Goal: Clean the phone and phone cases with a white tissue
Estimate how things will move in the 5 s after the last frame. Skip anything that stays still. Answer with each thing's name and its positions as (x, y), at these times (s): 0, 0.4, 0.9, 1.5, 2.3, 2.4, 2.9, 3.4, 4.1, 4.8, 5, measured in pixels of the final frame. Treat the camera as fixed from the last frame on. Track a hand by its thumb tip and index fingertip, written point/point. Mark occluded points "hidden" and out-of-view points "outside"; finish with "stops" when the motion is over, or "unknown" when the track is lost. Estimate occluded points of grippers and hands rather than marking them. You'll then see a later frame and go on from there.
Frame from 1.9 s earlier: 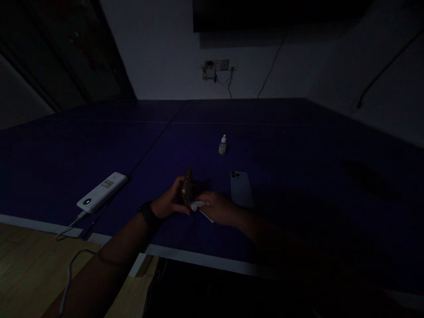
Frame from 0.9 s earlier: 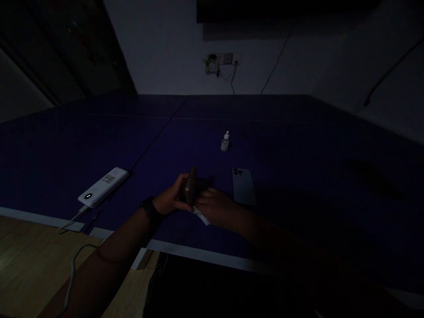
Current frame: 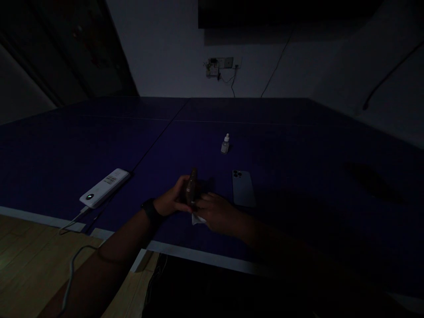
patterned phone case: (191, 188) (191, 189) (192, 186) (191, 189) (203, 213) (204, 216) (209, 206) (207, 201) (205, 200) (202, 202) (206, 199)
white tissue: (197, 218) (198, 215) (220, 187) (205, 206) (238, 181) (244, 177) (217, 226) (216, 225) (209, 201) (208, 189) (215, 220)
left hand: (192, 214)/(194, 179) (192, 215)/(194, 180) (192, 213)/(196, 179) (189, 195)/(197, 184) (196, 224)/(212, 197) (196, 217)/(217, 203) (194, 207)/(217, 192) (205, 232)/(200, 175) (205, 226)/(200, 176) stops
right hand: (198, 215)/(193, 215) (199, 211)/(195, 212) (216, 180)/(213, 181) (204, 206)/(196, 209) unknown

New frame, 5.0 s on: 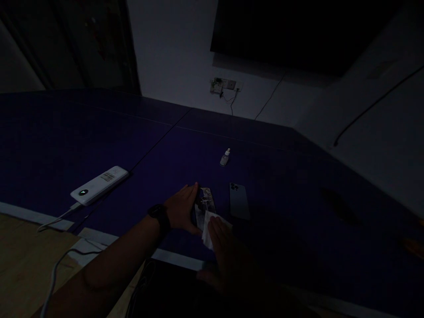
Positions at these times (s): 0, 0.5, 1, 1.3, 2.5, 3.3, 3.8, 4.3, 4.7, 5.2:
white tissue: (213, 229) (206, 196) (204, 218) (203, 206) (208, 210) (251, 186) (232, 191) (216, 195) (217, 197) (212, 193)
left hand: (202, 236)/(201, 184) (200, 235)/(201, 185) (199, 233)/(200, 185) (198, 230)/(199, 184) (199, 237)/(202, 185) (193, 227)/(207, 185) (198, 204)/(200, 198) (199, 234)/(205, 203) (198, 232)/(205, 200) (199, 230)/(205, 200)
right hand: (198, 271)/(206, 222) (189, 209)/(200, 187) (188, 255)/(194, 216) (182, 238)/(189, 202) (198, 236)/(202, 205) (254, 178)/(242, 175) unknown

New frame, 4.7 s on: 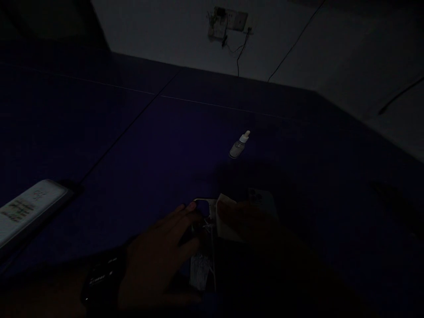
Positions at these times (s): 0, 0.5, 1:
white tissue: (228, 218) (220, 211) (229, 220)
left hand: (200, 301)/(209, 235) (202, 302)/(210, 235) (200, 300)/(200, 207)

